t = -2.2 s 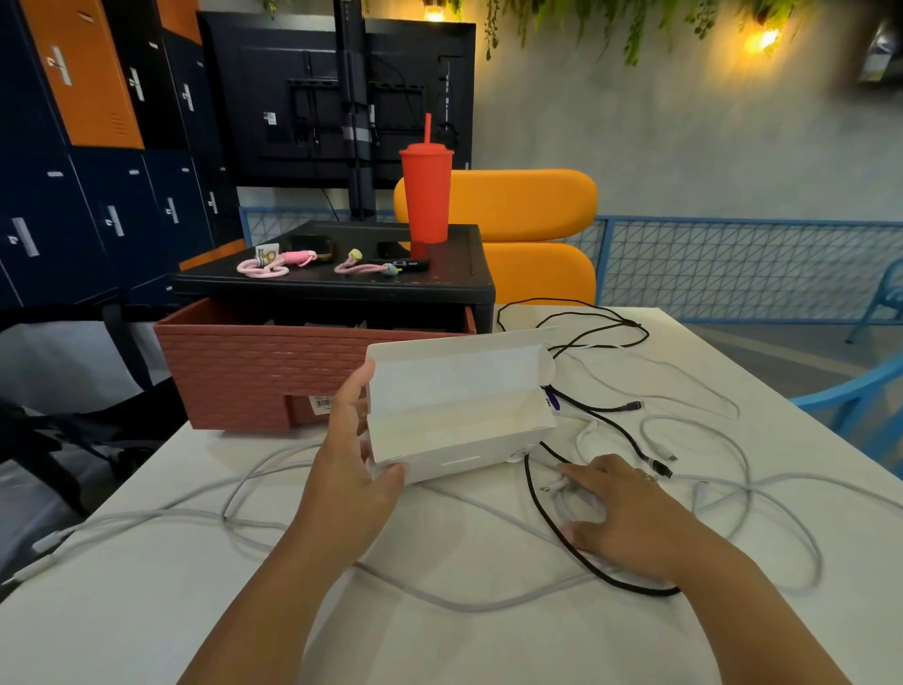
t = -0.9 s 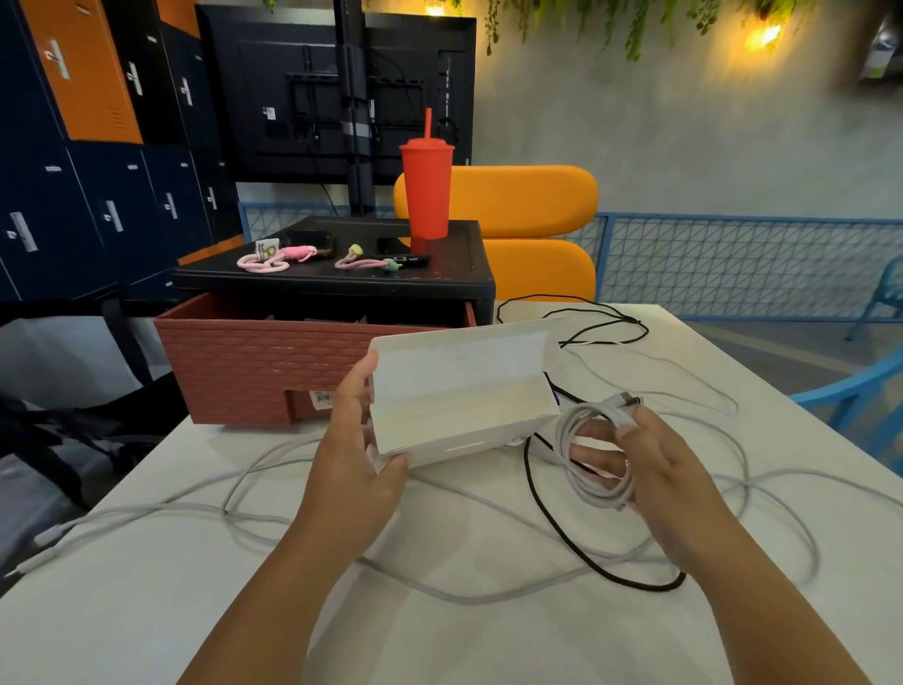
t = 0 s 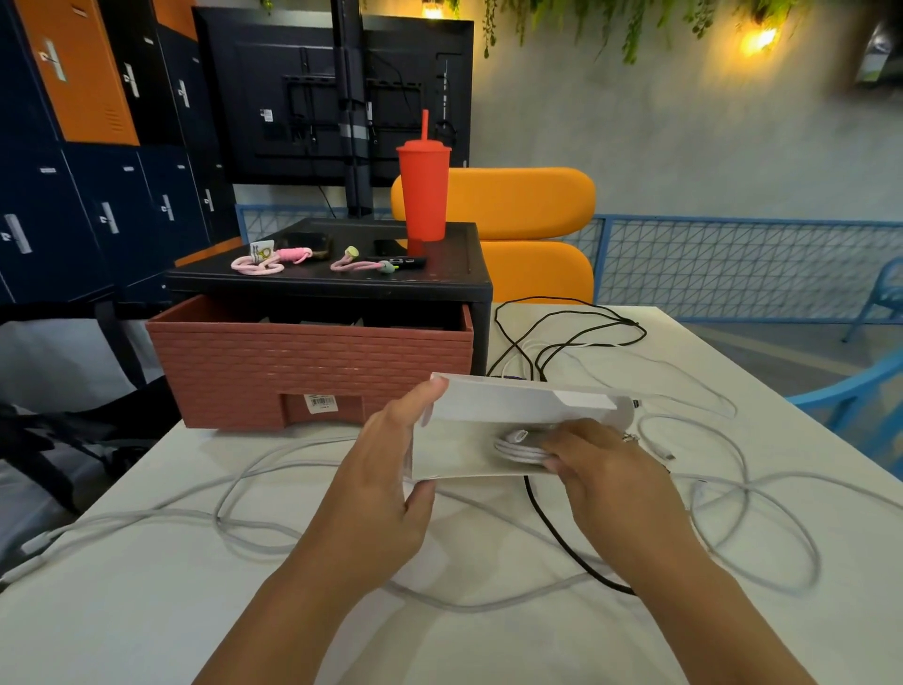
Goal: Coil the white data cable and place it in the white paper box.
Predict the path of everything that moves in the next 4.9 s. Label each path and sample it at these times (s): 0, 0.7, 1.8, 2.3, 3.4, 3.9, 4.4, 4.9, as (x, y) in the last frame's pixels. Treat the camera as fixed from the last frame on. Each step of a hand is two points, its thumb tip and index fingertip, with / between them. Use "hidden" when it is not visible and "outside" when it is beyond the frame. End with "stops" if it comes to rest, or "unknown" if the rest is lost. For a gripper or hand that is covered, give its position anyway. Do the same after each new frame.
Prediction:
white paper box: (501, 428) (471, 409) (447, 377) (445, 383) (396, 423) stops
coiled white cable: (525, 446) (496, 426) hidden hidden hidden hidden hidden hidden
long white data cable: (494, 514) (494, 514) (494, 514) (494, 514) (435, 527) (374, 460) (412, 365) (339, 509)
left hand: (432, 475)/(452, 382) (402, 444)/(390, 350) (384, 452)/(374, 454) (405, 476)/(398, 453) (402, 514)/(403, 512) (404, 452)/(389, 463) (268, 365)/(301, 387) (242, 355)/(303, 357)
right hand: (562, 479)/(544, 456) (554, 468)/(527, 432) (535, 409)/(512, 384) (530, 416)/(506, 382) (484, 435)/(474, 406) (506, 458)/(492, 466) (579, 389)/(562, 393) (475, 585)/(447, 615)

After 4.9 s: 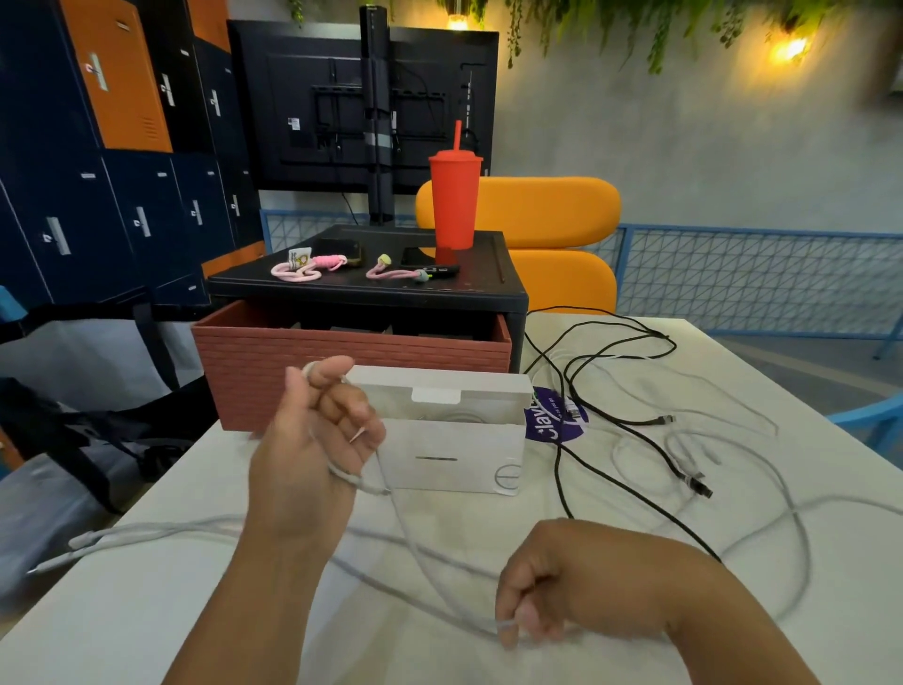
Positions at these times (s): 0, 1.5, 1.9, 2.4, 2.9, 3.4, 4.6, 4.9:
long white data cable: (402, 523) (486, 416) (481, 399) (478, 433) (461, 414) (506, 412) (453, 432) (460, 453)
left hand: (293, 362)/(352, 366) (430, 428)/(424, 469) (424, 424)/(413, 463) (433, 424)/(427, 466) (419, 416)/(419, 460) (453, 428)/(477, 479) (419, 414)/(465, 399) (484, 445)/(480, 396)
right hand: (518, 603)/(491, 633) (736, 389)/(765, 415) (739, 398)/(723, 408) (823, 387)/(834, 374) (709, 473)/(670, 448) (574, 440)/(556, 407) (481, 533)/(465, 513) (488, 564)/(454, 515)

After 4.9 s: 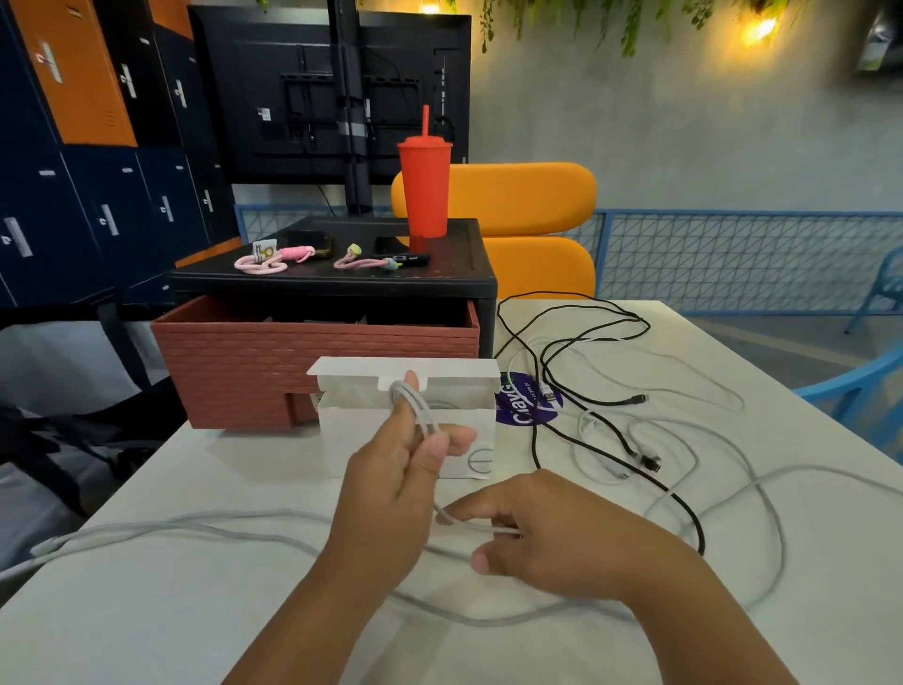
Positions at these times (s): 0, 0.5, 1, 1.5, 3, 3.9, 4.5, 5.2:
long white data cable: (427, 438) (487, 468) (447, 443) (421, 440) (400, 429) (465, 476) (463, 481) (473, 488)
left hand: (448, 428)/(441, 380) (499, 475)/(489, 507) (412, 410)/(440, 468) (389, 412)/(365, 462) (365, 405)/(358, 444) (445, 417)/(451, 476) (453, 455)/(463, 468) (446, 439)/(473, 474)
right hand: (457, 545)/(423, 499) (550, 418)/(545, 421) (608, 398)/(602, 414) (634, 386)/(626, 386) (604, 469)/(606, 465) (477, 439)/(486, 450) (479, 429)/(470, 443) (476, 410)/(464, 445)

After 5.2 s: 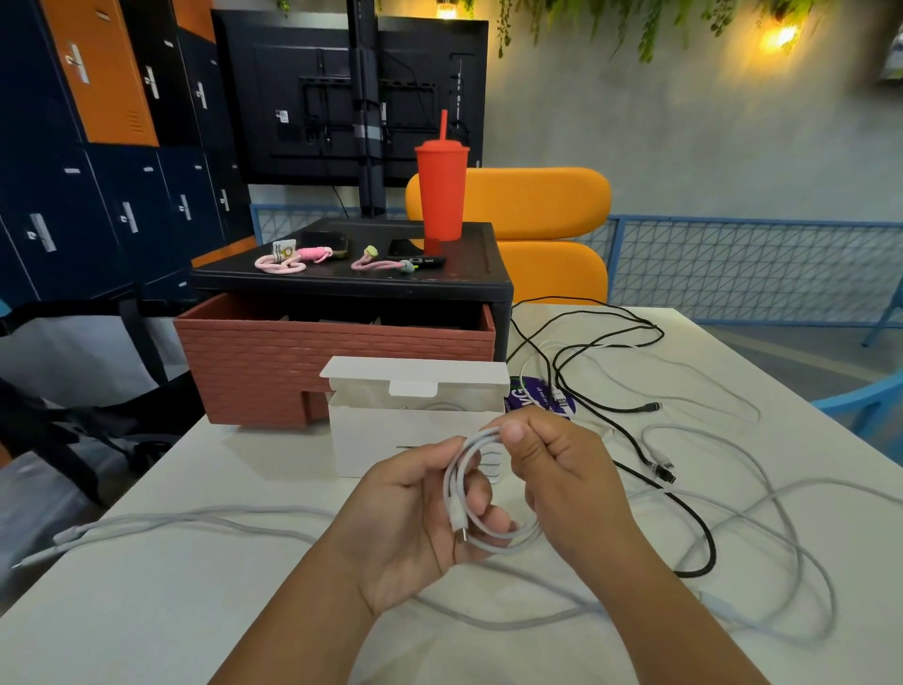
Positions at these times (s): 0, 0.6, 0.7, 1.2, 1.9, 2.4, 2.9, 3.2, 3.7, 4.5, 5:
long white data cable: (490, 490) (506, 501) (506, 503) (498, 491) (508, 487) (517, 490) (471, 463) (478, 466) (491, 499) (511, 528) (483, 476)
left hand: (462, 441)/(491, 476) (489, 477)/(482, 481) (483, 474)/(477, 475) (493, 472)/(475, 470) (498, 479)/(532, 458) (497, 462)/(541, 456) (472, 450)/(476, 396) (486, 469)/(496, 398) (491, 517)/(520, 421) (507, 442)/(516, 502) (469, 422)/(477, 468)
right hand: (493, 413)/(480, 447) (497, 425)/(488, 451) (492, 435)/(489, 461) (499, 422)/(496, 452) (521, 405)/(520, 444) (553, 387)/(544, 438) (473, 452)/(475, 407) (498, 456)/(469, 419) (510, 461)/(464, 440) (525, 415)/(522, 486) (489, 457)/(474, 446)

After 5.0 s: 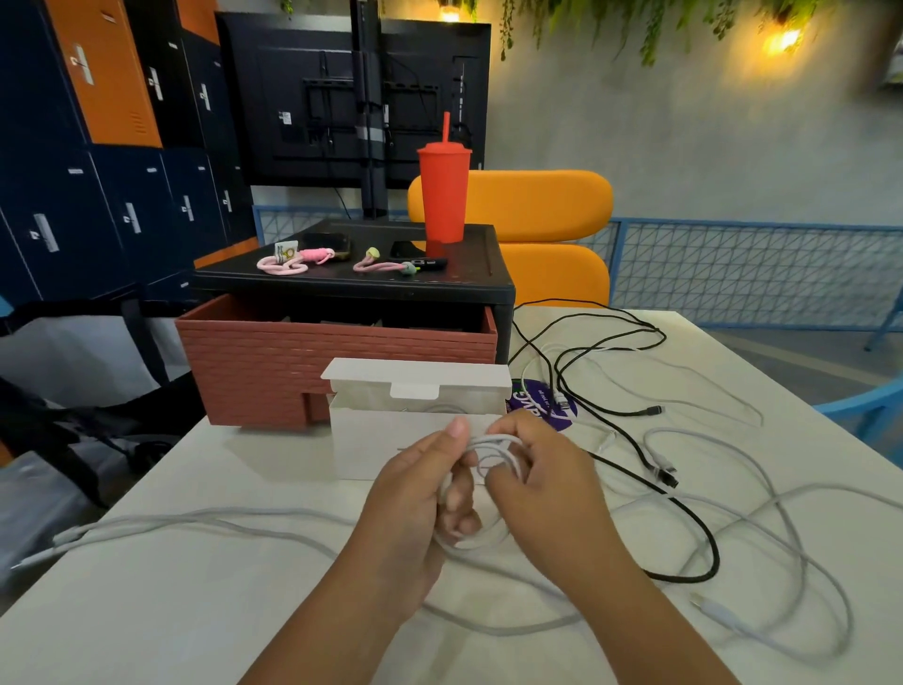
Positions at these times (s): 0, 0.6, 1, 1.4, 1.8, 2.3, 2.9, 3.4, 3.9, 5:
long white data cable: (484, 480) (498, 497) (498, 485) (482, 477) (517, 481) (497, 465) (522, 474) (499, 479) (501, 471) (424, 441)
left hand: (470, 425)/(478, 472) (513, 459)/(483, 518) (487, 440)/(506, 493) (476, 428)/(453, 502) (515, 488)/(519, 523) (460, 419)/(472, 475) (511, 472)/(494, 473) (499, 443)/(488, 445) (477, 460)/(476, 459) (389, 399)/(454, 390)
right hand: (491, 461)/(475, 450) (515, 437)/(499, 446) (512, 446)/(496, 450) (522, 454)/(484, 430) (501, 428)/(520, 429) (511, 396)/(482, 414) (533, 395)/(519, 423) (503, 405)/(492, 434) (506, 405)/(496, 422) (537, 447)/(554, 472)

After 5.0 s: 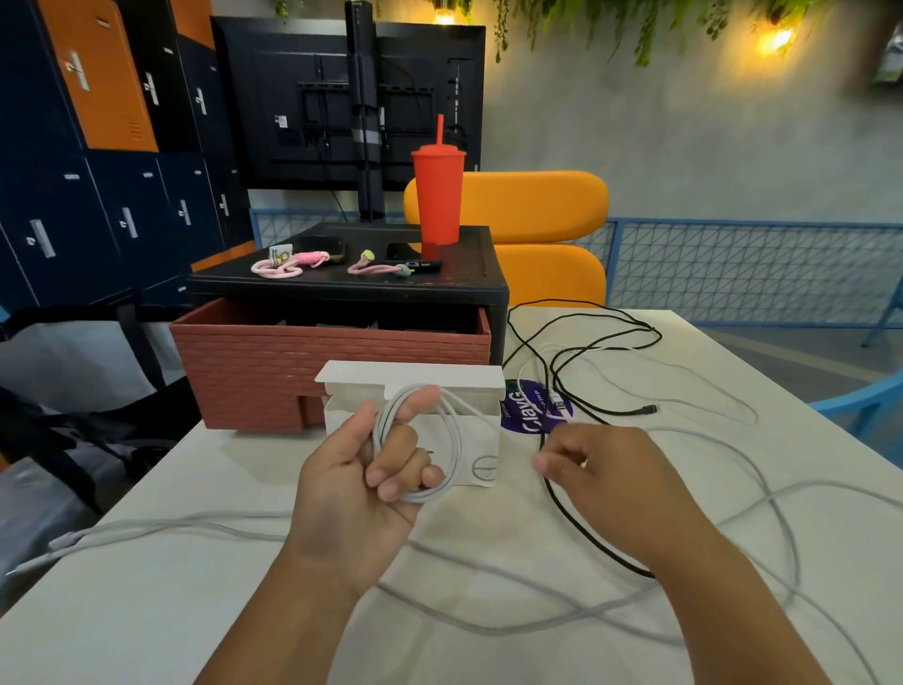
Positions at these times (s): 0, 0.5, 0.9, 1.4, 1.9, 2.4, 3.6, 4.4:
long white data cable: (418, 442) (453, 466) (483, 474) (496, 506) (480, 503) (401, 439) (450, 447) (479, 535)
left hand: (382, 401)/(447, 391) (468, 433)/(487, 404) (494, 463)/(500, 486) (477, 436)/(490, 507) (463, 443)/(487, 482) (377, 400)/(381, 415) (490, 469)/(486, 480) (471, 456)/(485, 508)
right hand: (531, 447)/(547, 472) (469, 554)/(456, 541) (493, 520)/(518, 531) (476, 450)/(484, 483) (489, 442)/(501, 485) (577, 396)/(574, 405) (471, 563)/(475, 576) (466, 461)/(455, 482)

